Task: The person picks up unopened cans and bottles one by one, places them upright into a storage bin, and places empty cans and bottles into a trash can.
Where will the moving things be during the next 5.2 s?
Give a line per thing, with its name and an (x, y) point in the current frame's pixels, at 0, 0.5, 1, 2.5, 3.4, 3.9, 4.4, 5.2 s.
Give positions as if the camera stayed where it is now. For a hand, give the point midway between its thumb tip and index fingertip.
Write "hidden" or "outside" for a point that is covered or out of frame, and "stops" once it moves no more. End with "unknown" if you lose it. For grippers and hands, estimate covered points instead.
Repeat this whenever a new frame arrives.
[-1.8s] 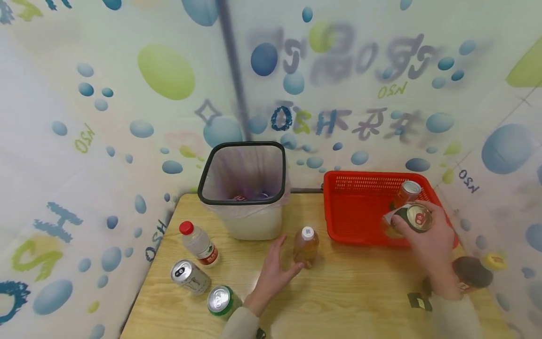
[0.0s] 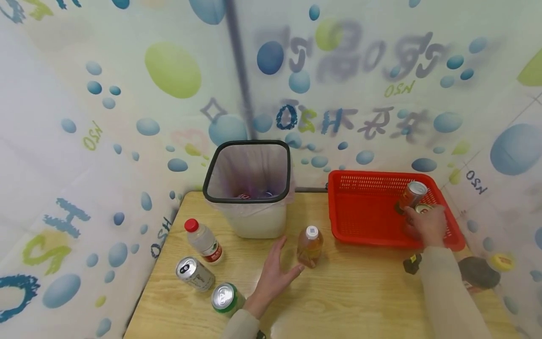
left hand: (289, 251) (287, 250) (285, 248) (192, 232) (203, 228) (207, 232) stops
right hand: (414, 208) (413, 201) (395, 205) (369, 220) (379, 227) (404, 225) (483, 231) (404, 233)

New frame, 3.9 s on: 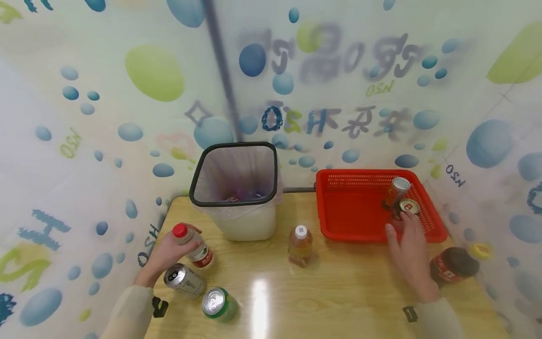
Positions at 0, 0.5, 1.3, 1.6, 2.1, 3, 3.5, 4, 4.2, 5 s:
clear water bottle with red cap: (194, 246) (194, 247) (194, 248) (188, 244) (160, 232) (258, 185) (326, 183) (348, 181) (347, 179) (339, 182)
left hand: (195, 237) (195, 237) (195, 237) (186, 233) (157, 220) (263, 172) (335, 167) (358, 167) (357, 166) (348, 170)
right hand: (390, 220) (461, 222) (389, 228) (372, 240) (370, 243) stops

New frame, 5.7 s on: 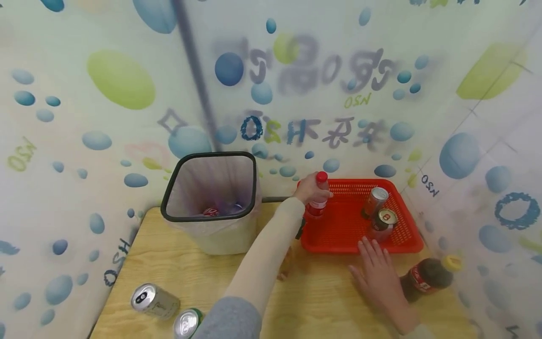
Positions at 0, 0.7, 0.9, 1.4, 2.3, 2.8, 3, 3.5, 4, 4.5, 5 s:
cola bottle with yellow cap: (428, 277) (428, 277) (428, 277) (428, 277) (428, 277) (428, 277) (428, 277) (425, 277) (425, 277) (429, 274) (431, 254)
left hand: (323, 187) (322, 187) (325, 191) (327, 204) (326, 256) stops
right hand: (349, 256) (349, 255) (350, 256) (350, 255) (350, 255) (393, 246) (424, 244) (441, 255) (426, 265) (431, 257) (431, 234)

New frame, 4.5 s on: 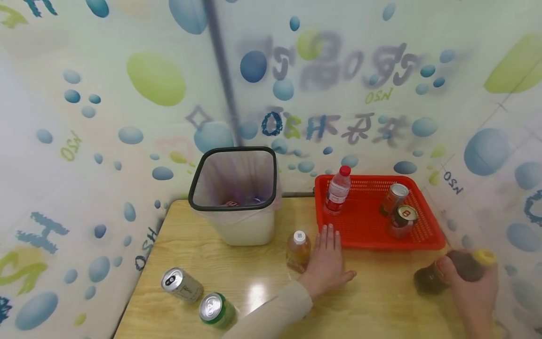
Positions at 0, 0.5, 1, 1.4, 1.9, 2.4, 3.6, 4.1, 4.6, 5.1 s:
cola bottle with yellow cap: (451, 271) (454, 249) (420, 204) (389, 186) (376, 187) (374, 189) stops
right hand: (454, 253) (454, 229) (420, 183) (390, 169) (375, 169) (373, 171) (427, 216) (421, 230) stops

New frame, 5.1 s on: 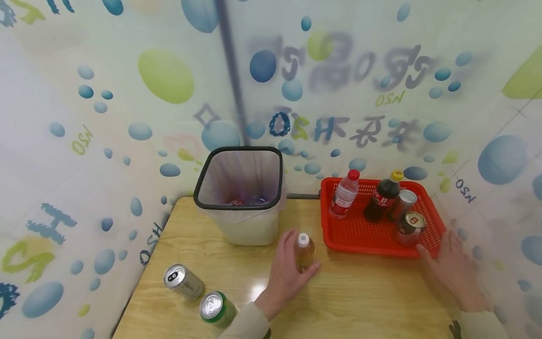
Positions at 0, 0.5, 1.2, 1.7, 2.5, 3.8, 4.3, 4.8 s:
amber tea bottle with white cap: (303, 251) (303, 251) (303, 253) (312, 248) (350, 218) (383, 222) (387, 226) (388, 225)
left hand: (306, 246) (303, 245) (302, 246) (313, 244) (352, 215) (385, 221) (389, 225) (389, 223)

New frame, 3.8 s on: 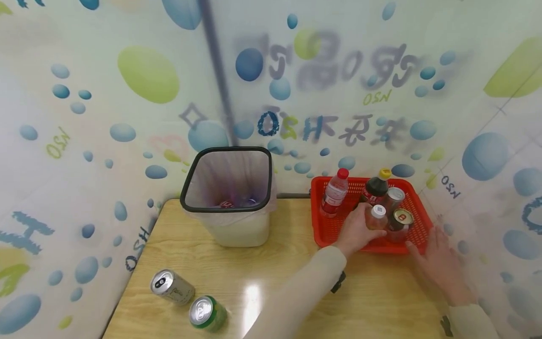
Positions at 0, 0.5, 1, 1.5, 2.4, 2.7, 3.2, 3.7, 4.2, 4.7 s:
left hand: (375, 219) (378, 223) (379, 221) (376, 222) (321, 230) (275, 235) (189, 244) (157, 261) (154, 271) (169, 276)

